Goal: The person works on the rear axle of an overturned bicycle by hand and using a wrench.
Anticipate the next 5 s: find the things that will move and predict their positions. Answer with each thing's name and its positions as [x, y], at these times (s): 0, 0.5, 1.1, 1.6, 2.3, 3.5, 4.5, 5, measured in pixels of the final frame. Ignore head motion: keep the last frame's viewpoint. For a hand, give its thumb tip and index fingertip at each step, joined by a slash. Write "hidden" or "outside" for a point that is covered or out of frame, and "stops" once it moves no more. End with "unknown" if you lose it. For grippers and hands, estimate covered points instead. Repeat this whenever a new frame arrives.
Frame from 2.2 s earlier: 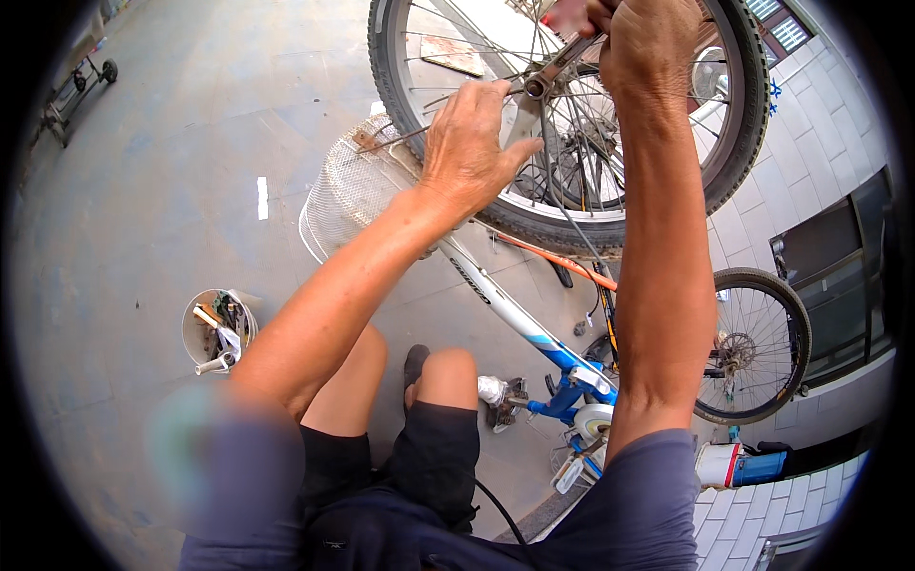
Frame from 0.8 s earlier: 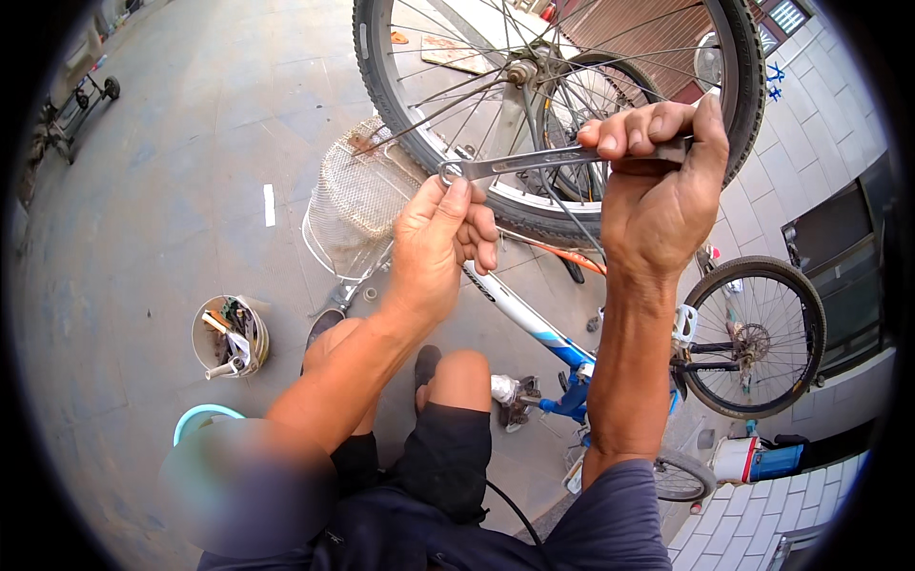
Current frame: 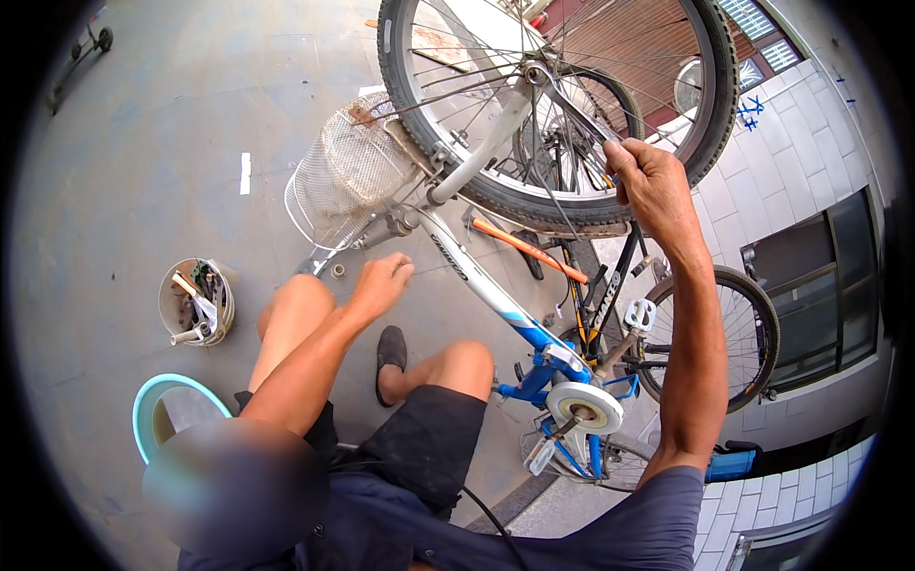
silver ring wrench: [580, 118] [589, 94] [584, 108] [593, 85] [593, 63] [595, 73] [594, 69] [595, 76]
left hand: [412, 262]/[411, 262] [416, 278]/[413, 278] [419, 280]/[414, 280] [423, 278]/[418, 279] [428, 282]/[420, 282] [511, 79]/[502, 63] [524, 81]/[518, 82] [508, 91]/[493, 67]
right hand: [606, 147]/[613, 178] [626, 106]/[647, 138] [617, 130]/[642, 164] [634, 102]/[658, 132] [629, 57]/[669, 73] [639, 68]/[673, 84] [650, 67]/[663, 68] [639, 80]/[678, 101]

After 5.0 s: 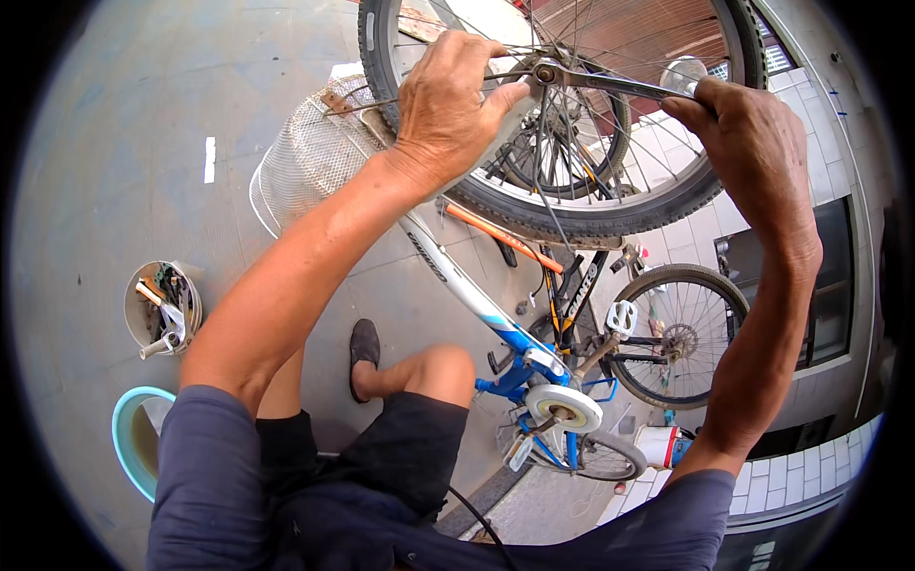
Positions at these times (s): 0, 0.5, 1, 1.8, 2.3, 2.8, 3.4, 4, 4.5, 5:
silver ring wrench: [620, 87] [615, 83] [595, 114] [579, 132] [554, 136] [521, 133] [429, 138] [591, 124] [605, 96] [610, 67]
left hand: [514, 90]/[500, 60] [498, 167]/[480, 155] [492, 166]/[480, 157] [486, 161]/[474, 156] [491, 164]/[476, 151] [489, 171]/[473, 157] [485, 165]/[472, 152] [488, 165]/[475, 148] [491, 166]/[478, 149] [495, 167]/[482, 151]
right hand: [672, 102]/[707, 129] [633, 91]/[687, 117] [614, 141]/[656, 183] [601, 164]/[608, 224] [568, 175]/[557, 225] [514, 173]/[486, 207] [447, 179]/[430, 215] [621, 170]/[620, 191] [654, 116]/[667, 124] [663, 75]/[717, 97]

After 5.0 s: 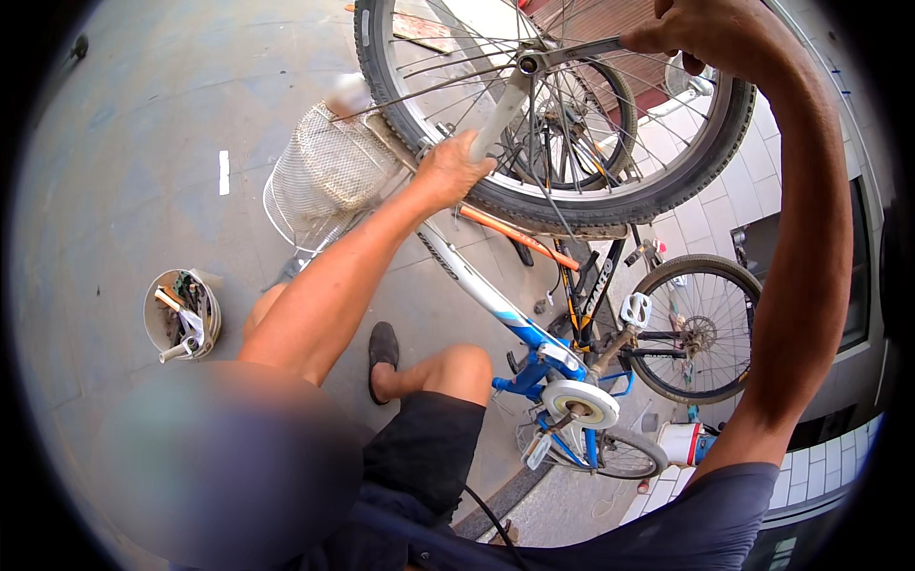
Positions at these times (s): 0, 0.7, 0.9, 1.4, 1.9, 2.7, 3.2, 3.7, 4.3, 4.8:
silver ring wrench: [586, 50] [592, 54] [593, 53] [599, 58] [592, 52] [585, 54] [591, 63] [591, 75] hidden hidden
left hand: [496, 163]/[483, 148] [492, 160]/[477, 146] [490, 162]/[476, 148] [503, 105]/[481, 78] [522, 80]/[503, 72] [508, 154]/[477, 123] [506, 149]/[485, 155] [503, 152]/[486, 155] [496, 140]/[477, 152] [505, 142]/[479, 158]
right hand: [638, 51]/[697, 67] [648, 59]/[704, 75] [649, 73]/[707, 85] [659, 71]/[708, 84] [646, 46]/[691, 65] [622, 60]/[696, 93] [637, 70]/[682, 96] [619, 78]/[679, 102] [620, 72]/[659, 84] unknown

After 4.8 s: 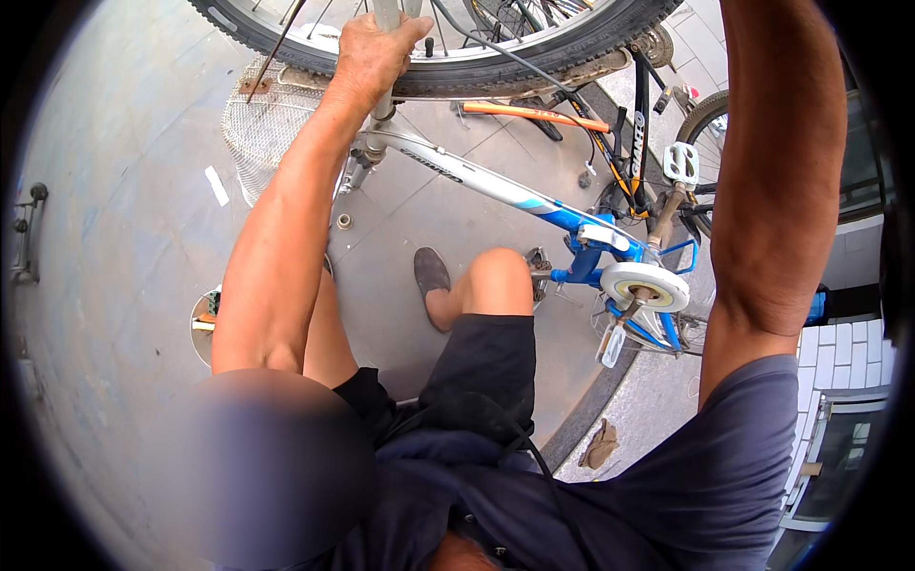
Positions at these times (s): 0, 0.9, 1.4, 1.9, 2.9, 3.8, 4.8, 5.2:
left hand: [432, 18]/[411, 48] [435, 24]/[416, 42] [439, 29]/[421, 47] [422, 36]/[411, 54] [421, 39]/[408, 45] [414, 38]/[404, 50] [411, 39]/[402, 47] [417, 44]/[411, 47]

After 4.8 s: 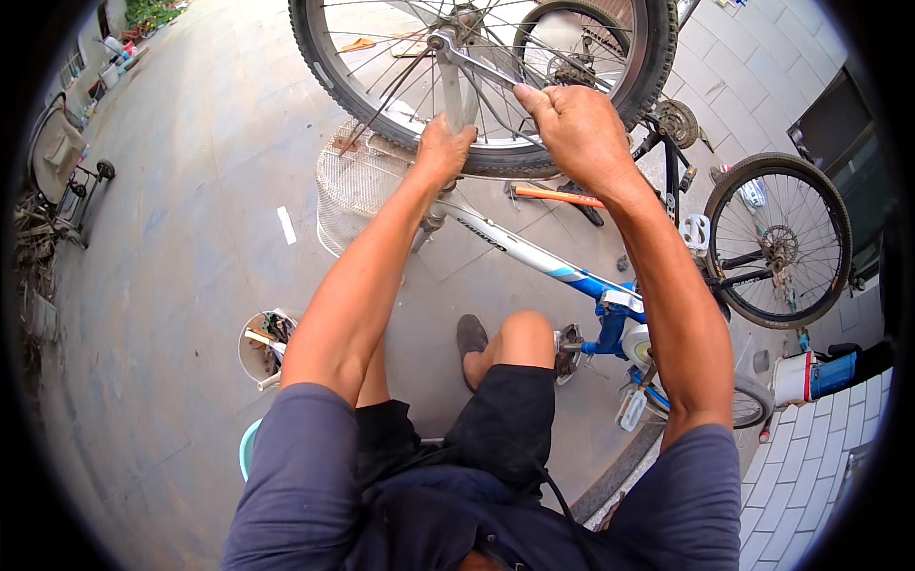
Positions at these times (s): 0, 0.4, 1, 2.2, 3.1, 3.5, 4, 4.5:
silver ring wrench: [486, 71] [487, 79] [738, 46] outside [549, 81] [517, 30] [514, 18] outside
left hand: [472, 125]/[465, 132] [477, 130]/[472, 133] [470, 142]/[453, 135] [428, 158]/[420, 152] [428, 249]/[422, 246] [429, 246]/[425, 248] [433, 240]/[429, 242] [431, 239]/[427, 241]
right hand: [519, 89]/[541, 123] [517, 103]/[536, 137] [700, 52]/[681, 72] outside [586, 100]/[595, 121] [564, 39]/[583, 63] outside outside

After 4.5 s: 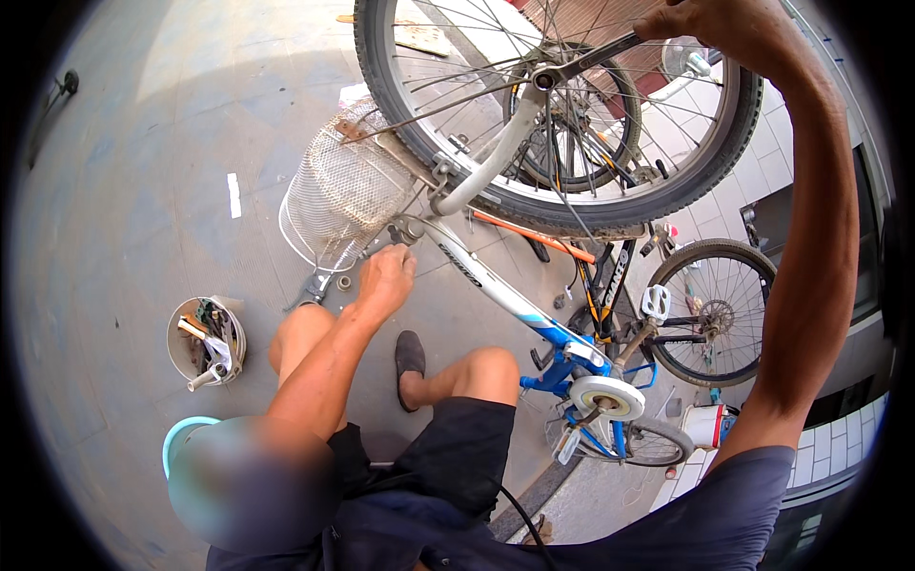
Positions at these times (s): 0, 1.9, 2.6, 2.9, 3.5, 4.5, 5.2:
silver ring wrench: [600, 54] [583, 139] [591, 136] [599, 128] [619, 69] [615, 103] [608, 122]
left hand: [412, 260]/[406, 261] [409, 260]/[402, 263] [409, 261]/[405, 264] [411, 258]/[404, 261] [417, 260]/[414, 263] [421, 251]/[415, 253] [529, 74]/[527, 75]
right hand: [654, 38]/[698, 37] [601, 184]/[598, 207] [624, 181]/[624, 209] [644, 158]/[650, 187] [675, 47]/[717, 76] [664, 122]/[691, 149] [662, 153]/[675, 181]

